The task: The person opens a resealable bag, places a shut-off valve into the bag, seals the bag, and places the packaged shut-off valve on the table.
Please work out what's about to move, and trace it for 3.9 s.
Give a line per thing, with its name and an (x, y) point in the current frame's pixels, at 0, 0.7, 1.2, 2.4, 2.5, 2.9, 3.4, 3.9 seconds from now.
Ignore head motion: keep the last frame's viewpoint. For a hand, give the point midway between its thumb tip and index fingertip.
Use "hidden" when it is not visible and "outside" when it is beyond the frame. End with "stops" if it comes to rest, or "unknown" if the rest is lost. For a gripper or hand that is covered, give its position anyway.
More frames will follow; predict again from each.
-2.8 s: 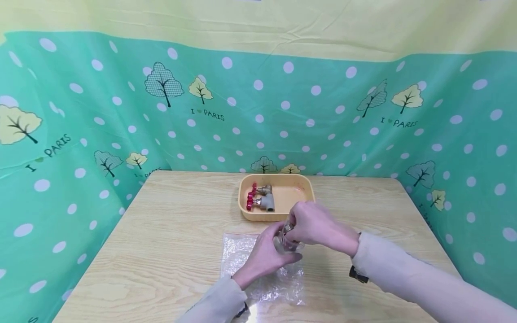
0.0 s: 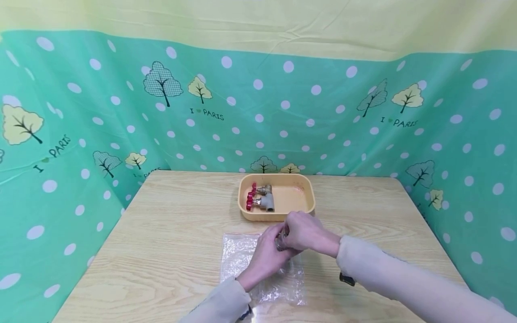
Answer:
metal shut-off valve with red handle: (283, 241) (282, 241) (281, 242) (285, 249) (285, 250) (285, 253) stops
left hand: (294, 239) (291, 239) (293, 238) (282, 225) (281, 225) (276, 228) (274, 233) (272, 235)
right hand: (283, 246) (283, 247) (287, 242) (294, 249) (295, 249) (301, 246) (304, 242) (305, 236)

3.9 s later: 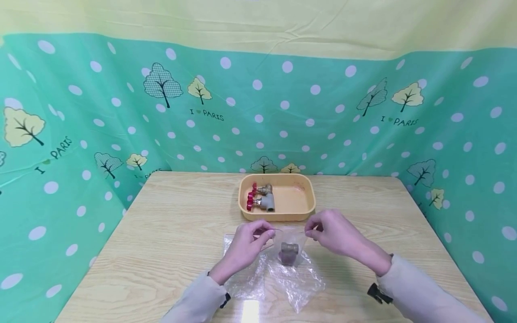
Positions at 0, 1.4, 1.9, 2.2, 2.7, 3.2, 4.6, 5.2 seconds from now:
right hand: (305, 236) (301, 229) (279, 231) (272, 233) (272, 233) (272, 233) (280, 235) (285, 235)

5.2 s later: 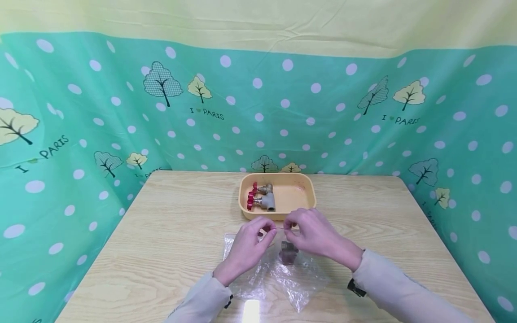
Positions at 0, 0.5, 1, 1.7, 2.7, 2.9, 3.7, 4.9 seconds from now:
right hand: (285, 235) (282, 234) (287, 234) (291, 234) (292, 234) (293, 232) (298, 233) (302, 233)

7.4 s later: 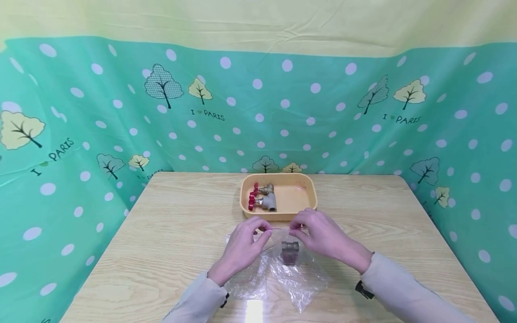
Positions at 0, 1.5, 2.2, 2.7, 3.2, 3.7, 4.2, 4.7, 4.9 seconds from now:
metal shut-off valve with red handle: (290, 253) (293, 247) (301, 238) (313, 233) (324, 227) (335, 221) (347, 214) (354, 208) (356, 206)
clear resealable bag: (289, 247) (291, 242) (300, 231) (313, 226) (325, 221) (336, 214) (348, 207) (356, 202) (358, 200)
left hand: (268, 234) (276, 247) (280, 254) stops
right hand: (288, 235) (293, 235) (305, 224) (318, 221) (330, 214) (342, 207) (356, 198) (365, 193) (366, 191)

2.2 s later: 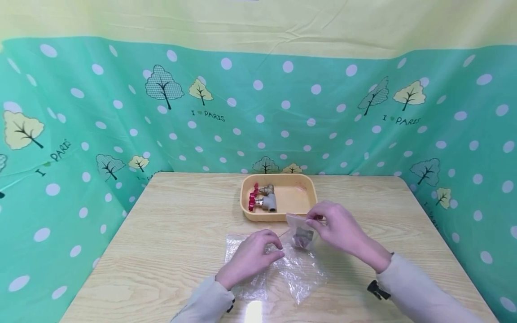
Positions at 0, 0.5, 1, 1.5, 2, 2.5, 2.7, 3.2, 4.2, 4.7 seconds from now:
metal shut-off valve with red handle: (302, 239) (315, 234) (325, 228) (336, 222) (348, 215) (355, 209) (357, 207) (358, 205) stops
clear resealable bag: (301, 232) (314, 227) (326, 222) (336, 215) (349, 208) (357, 203) (359, 201) (361, 199) stops
right hand: (305, 225) (319, 222) (330, 215) (343, 208) (356, 199) (365, 194) (366, 192) (368, 190) (370, 190) (373, 187)

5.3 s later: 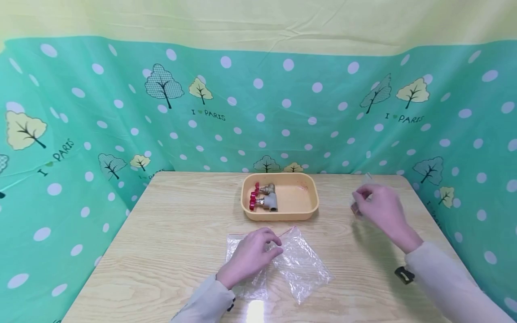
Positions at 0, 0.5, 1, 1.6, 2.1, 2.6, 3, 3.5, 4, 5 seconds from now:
left hand: (279, 252) (268, 260) (269, 271) (269, 274) (269, 274) (269, 275) (270, 275) (271, 277) (271, 277) (274, 260)
right hand: (354, 196) (328, 241) (326, 264) (323, 285) (319, 289) (316, 273) (310, 247) (304, 241) (302, 241) (307, 233)

